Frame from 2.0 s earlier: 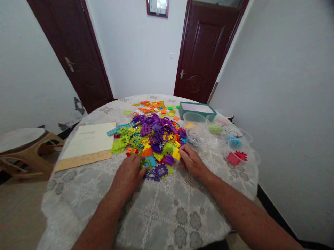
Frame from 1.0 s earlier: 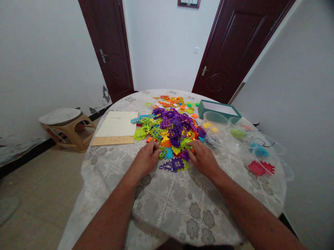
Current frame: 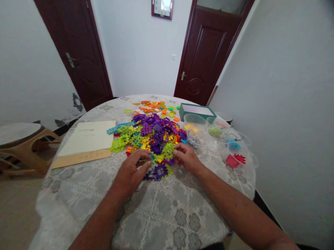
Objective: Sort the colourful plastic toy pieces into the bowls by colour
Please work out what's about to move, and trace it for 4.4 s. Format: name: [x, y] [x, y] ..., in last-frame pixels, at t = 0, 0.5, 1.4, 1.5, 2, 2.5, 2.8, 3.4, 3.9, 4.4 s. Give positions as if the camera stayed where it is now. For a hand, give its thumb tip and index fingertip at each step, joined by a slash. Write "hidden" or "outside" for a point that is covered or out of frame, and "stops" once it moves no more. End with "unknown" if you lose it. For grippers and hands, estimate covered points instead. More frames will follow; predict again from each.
lime green lattice square piece: [169, 150] [160, 159] [147, 154] [147, 154] [150, 156] [154, 159] hidden hidden hidden hidden
lime green solid toothed piece: hidden [172, 146] [169, 149] [169, 149] [169, 154] [161, 161] [151, 157] [149, 154] [150, 156] [151, 157]
left hand: [151, 162]/[151, 161] [158, 164]/[156, 149] [147, 157]/[145, 148] [146, 157]/[145, 148] [151, 158]/[149, 150] [159, 168]/[159, 153] [152, 161]/[150, 149] [150, 159]/[148, 148] [152, 159]/[150, 149] [153, 160]/[150, 150]
right hand: [174, 152]/[175, 152] [164, 160]/[167, 159] [176, 155]/[173, 152] [177, 155]/[174, 152] [174, 150]/[175, 153] [164, 160]/[168, 164] [177, 156]/[176, 155] [176, 165]/[171, 157] [170, 163]/[168, 154] [173, 157]/[170, 152]

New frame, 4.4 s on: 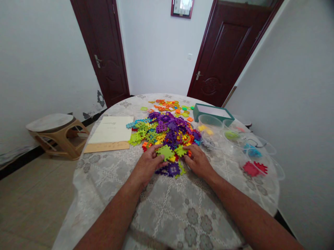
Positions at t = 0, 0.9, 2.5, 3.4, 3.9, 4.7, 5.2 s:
lime green solid toothed piece: [165, 152] [172, 156] hidden hidden hidden hidden hidden
lime green toothed piece: [181, 151] [174, 154] hidden hidden hidden hidden hidden
purple square toothed piece: [173, 169] [173, 169] [173, 169] [184, 156] [180, 158] [172, 162] [166, 154]
purple openwork toothed piece: [163, 172] [163, 172] [163, 172] [164, 167] [170, 163] [167, 160] hidden
left hand: [167, 156]/[165, 145] [174, 160]/[171, 149] [147, 158]/[150, 155] [158, 169]/[159, 170] [165, 162]/[168, 164] [173, 160]/[173, 157] [165, 153]/[163, 149]
right hand: [186, 156]/[183, 150] [179, 164]/[177, 156] [237, 120]/[236, 120] [189, 153]/[188, 156] [185, 156]/[185, 157] [179, 163]/[180, 153] [185, 177]/[181, 170]

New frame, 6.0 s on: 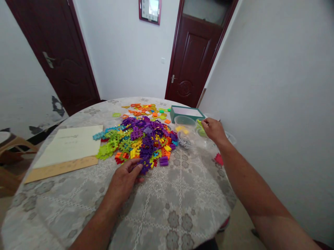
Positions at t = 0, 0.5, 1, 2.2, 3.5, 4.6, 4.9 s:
purple ridged block: [164, 161] [164, 161] [165, 163] [155, 170] hidden hidden hidden
left hand: [143, 165]/[142, 160] [142, 165]/[143, 161] [141, 165]/[142, 161] [152, 172]/[151, 164] [142, 167]/[144, 164] [136, 167]/[138, 163] [145, 168]/[146, 163]
right hand: [203, 123]/[202, 124] [189, 131]/[188, 132] [165, 167]/[162, 160] [152, 175]/[152, 160] [180, 108]/[181, 108] [165, 166]/[165, 167] [157, 165]/[159, 168]

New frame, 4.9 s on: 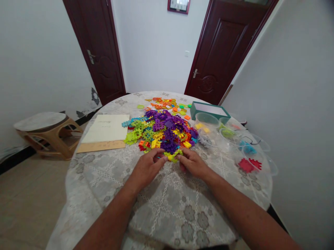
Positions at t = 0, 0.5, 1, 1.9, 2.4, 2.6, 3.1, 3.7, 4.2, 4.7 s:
lime green solid toothed piece: [173, 154] [176, 152] [178, 150] [150, 145] [157, 147] [159, 149] [167, 157] [165, 156] [165, 154] [174, 159]
yellow ridged block: [169, 156] [169, 156] [169, 156] [171, 158] [175, 153] [178, 148] [173, 154] [189, 138] hidden hidden
left hand: [166, 157]/[166, 153] [151, 146]/[149, 151] [156, 153]/[156, 151] [148, 147]/[147, 144] [157, 152]/[157, 149] [160, 153]/[159, 151] [171, 159]/[170, 155] [168, 158]/[169, 156] [169, 156]/[165, 151] [177, 161]/[173, 149]
right hand: [177, 156]/[178, 160] [169, 162]/[168, 156] [181, 153]/[183, 153] [174, 162]/[171, 156] [179, 156]/[176, 150] [182, 150]/[179, 149] [176, 155]/[173, 154] [192, 140]/[191, 141] [211, 123]/[209, 119] [179, 161]/[175, 159]

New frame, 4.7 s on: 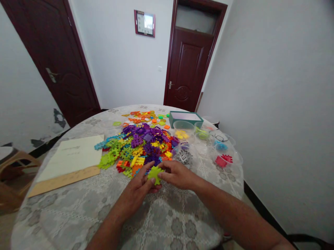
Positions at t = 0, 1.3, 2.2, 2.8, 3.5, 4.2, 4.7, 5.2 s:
lime green solid toothed piece: [155, 174] [191, 132] [196, 133] [191, 131] [201, 136] [198, 146] [199, 146] hidden
left hand: [157, 176]/[154, 163] [166, 175]/[168, 168] [185, 150]/[187, 145] [181, 156]/[178, 151] [186, 162]/[179, 157] [187, 160]/[183, 153] [182, 167]/[182, 160] [146, 162]/[146, 161]
right hand: [160, 175]/[157, 174] [194, 134]/[195, 134] [199, 135]/[199, 135] [195, 133]/[195, 133] [205, 137]/[204, 136] [200, 146]/[199, 146] [201, 147]/[200, 146] [212, 123]/[209, 120]

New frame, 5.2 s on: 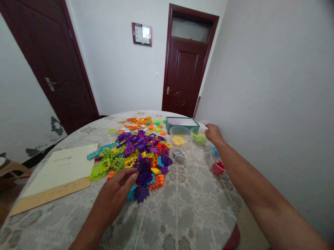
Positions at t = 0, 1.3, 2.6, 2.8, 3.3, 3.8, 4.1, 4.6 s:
yellow ridged block: [156, 171] [156, 174] [136, 180] [137, 180] stops
orange ridged block: [160, 181] [160, 181] [157, 178] [155, 178] [156, 181] [161, 161] [165, 157] [164, 157]
left hand: [136, 175]/[138, 173] [132, 181]/[133, 178] [141, 182]/[138, 178] stops
right hand: [207, 130]/[204, 127] [160, 172]/[158, 174] [162, 176]/[165, 178] [158, 178]/[159, 178] [158, 180]/[159, 180] [164, 164]/[165, 163] [167, 158]/[168, 158] [168, 159]/[168, 159]

